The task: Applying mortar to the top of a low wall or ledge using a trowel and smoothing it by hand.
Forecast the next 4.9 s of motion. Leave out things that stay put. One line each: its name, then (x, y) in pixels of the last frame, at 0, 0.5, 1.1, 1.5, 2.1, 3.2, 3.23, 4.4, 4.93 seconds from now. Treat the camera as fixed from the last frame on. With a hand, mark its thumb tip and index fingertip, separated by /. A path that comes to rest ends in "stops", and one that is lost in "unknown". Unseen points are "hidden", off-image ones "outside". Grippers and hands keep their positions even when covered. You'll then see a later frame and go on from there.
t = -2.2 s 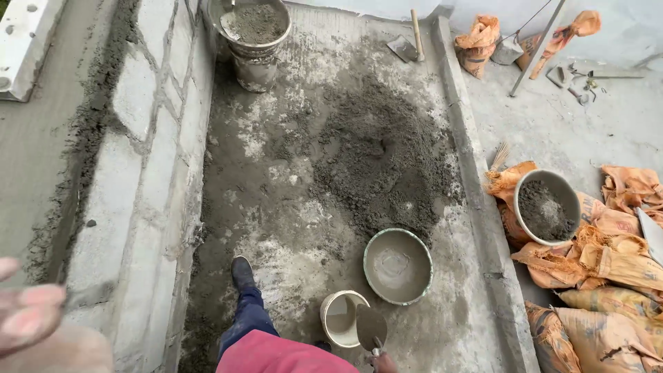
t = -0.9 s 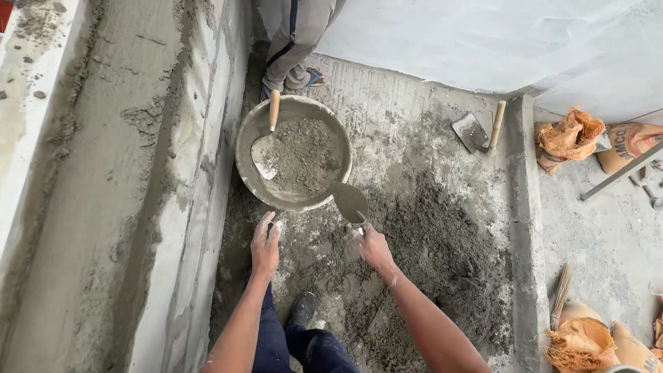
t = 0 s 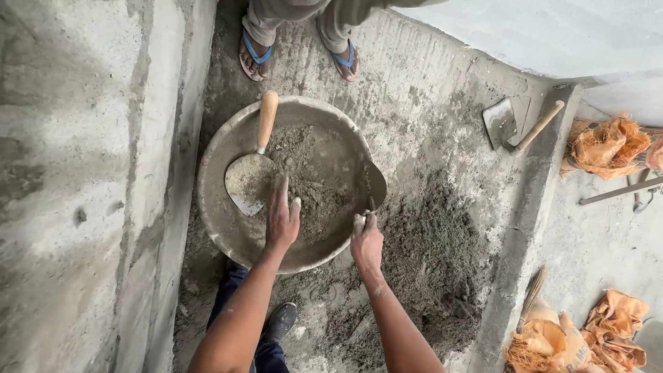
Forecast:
mortar-coated trowel with orange handle: (373, 190) (315, 228) (356, 297) (338, 321) (301, 352) outside outside (276, 361) (290, 348)
handful of grey mortar: hidden (305, 215) (290, 202) (171, 129) hidden outside outside hidden hidden
left hand: (299, 202)/(285, 179) (290, 200)/(292, 206) (258, 194)/(297, 181) (76, 97)/(107, 45) unknown
right hand: (355, 225)/(361, 221) (295, 264)/(302, 262) (364, 328)/(348, 331) (348, 338)/(334, 338) outside/(298, 372) outside outside outside outside/(293, 367)

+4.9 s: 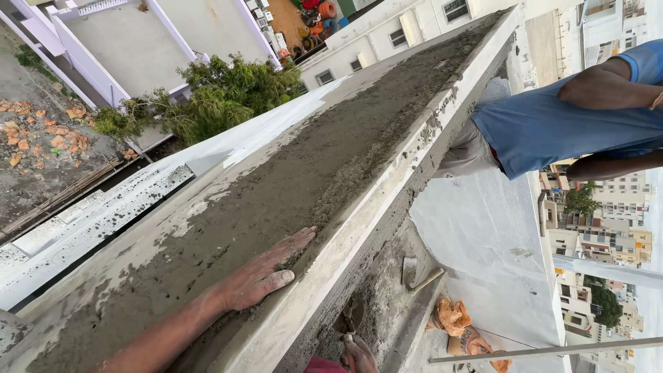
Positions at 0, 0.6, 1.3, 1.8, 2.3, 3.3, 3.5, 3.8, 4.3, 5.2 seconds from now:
mortar-coated trowel with orange handle: (350, 319) (339, 300) (376, 261) (369, 210) (357, 224) (394, 237) (395, 250) (391, 268) (380, 279) (380, 289)
handful of grey mortar: hidden hidden hidden hidden hidden (347, 217) (360, 210) (386, 203) (399, 141) (227, 176)
left hand: (289, 274)/(306, 236) (270, 245)/(288, 218) (301, 177)/(293, 161) (347, 239)/(340, 230) (338, 227)/(328, 215) (338, 208)/(332, 217) (353, 199)/(347, 205) (383, 185)/(393, 185) (391, 120)/(406, 117) (212, 154)/(235, 150)
right hand: (348, 339)/(343, 334) (338, 324)/(334, 325) (372, 279)/(368, 280) (371, 227)/(374, 223) (369, 237)/(370, 236) (379, 256)/(382, 252) (381, 266)/(382, 265) (372, 282)/(374, 281) (366, 296)/(366, 294) (368, 313)/(368, 310)

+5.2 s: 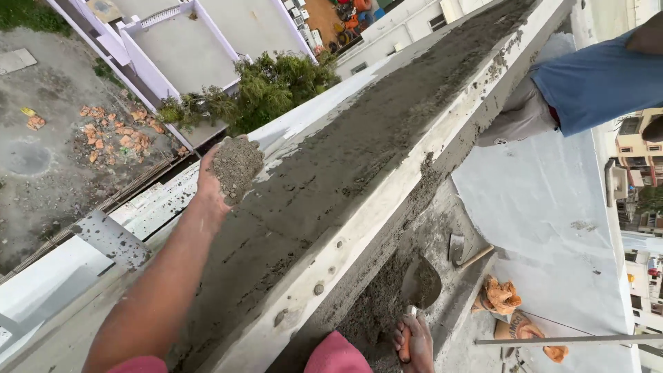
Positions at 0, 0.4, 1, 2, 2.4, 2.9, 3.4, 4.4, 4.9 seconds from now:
mortar-coated trowel with orange handle: (420, 288) (418, 280) (406, 290) (404, 282) (399, 280) (391, 274) (402, 255) (411, 189) (398, 206)
steel trowel with light wooden handle: (388, 172) (388, 172) (388, 172) (388, 172) (388, 172) (388, 172) (388, 172) (388, 185) (388, 189)
handful of grey mortar: (237, 166) (291, 182) hidden hidden hidden hidden hidden hidden hidden
left hand: (219, 142)/(244, 137) (275, 163)/(299, 160) (327, 203)/(341, 189) (305, 264)/(321, 229) (304, 265)/(320, 229) (257, 237)/(284, 207) (351, 157)/(347, 135) (391, 194)/(386, 178) (393, 191)/(396, 183)
right hand: (407, 316)/(407, 313) (412, 319)/(412, 311) (399, 327)/(402, 318) (395, 314)/(398, 306) (391, 310)/(392, 303) (383, 304)/(384, 302) (388, 279)/(388, 279) (411, 202)/(416, 202) (411, 215)/(412, 211)

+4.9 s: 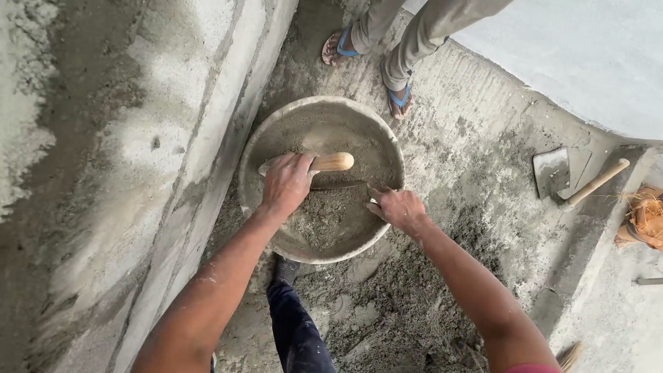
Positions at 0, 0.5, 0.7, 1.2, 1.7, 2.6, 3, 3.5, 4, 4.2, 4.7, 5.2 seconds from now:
mortar-coated trowel with orange handle: (344, 185) (355, 201) (371, 209) (315, 217) (390, 278) outside outside outside outside outside outside outside
steel trowel with light wooden handle: (300, 164) (297, 129) (318, 49) stops
handful of grey mortar: hidden hidden hidden (304, 202) (282, 174) hidden hidden hidden outside outside hidden hidden
left hand: (312, 167)/(312, 150) (301, 156)/(291, 138) (300, 187)/(297, 170) (290, 187)/(295, 179) (235, 166)/(256, 175) unknown
right hand: (367, 203)/(376, 190) (348, 232)/(361, 229) (354, 244)/(359, 238) (287, 255)/(293, 259) (356, 324)/(355, 315) outside outside outside outside outside outside outside

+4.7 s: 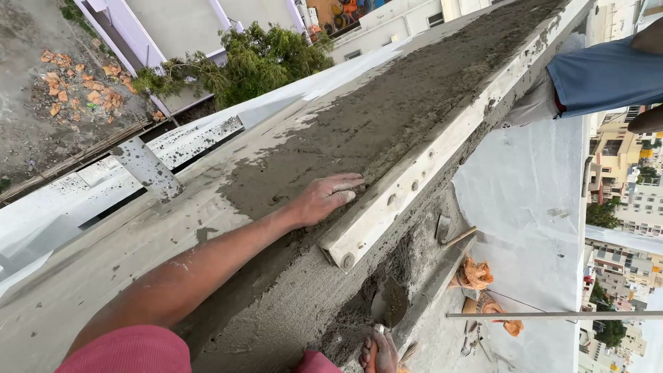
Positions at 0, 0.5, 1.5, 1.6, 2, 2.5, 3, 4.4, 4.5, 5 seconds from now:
mortar-coated trowel with orange handle: (387, 307) (385, 295) (381, 292) (382, 290) (379, 289) (381, 305) (408, 292) (443, 181) (439, 184) (435, 210)
left hand: (350, 196)/(362, 183) (336, 210)/(355, 197) (311, 239)/(330, 214) (317, 232)/(333, 210) (317, 233)/(332, 207) (348, 132)/(366, 149) (553, 196)/(521, 177) (428, 194)/(417, 179) (427, 194)/(416, 179) (427, 186)/(416, 169)
right hand: (378, 331)/(377, 330) (373, 323)/(373, 323) (369, 315)/(369, 317) (371, 316)/(371, 318) (366, 312)/(365, 316) (367, 318)/(365, 320) (393, 305)/(389, 306) (442, 199)/(439, 201) (441, 201)/(439, 204) (440, 220)/(434, 228)

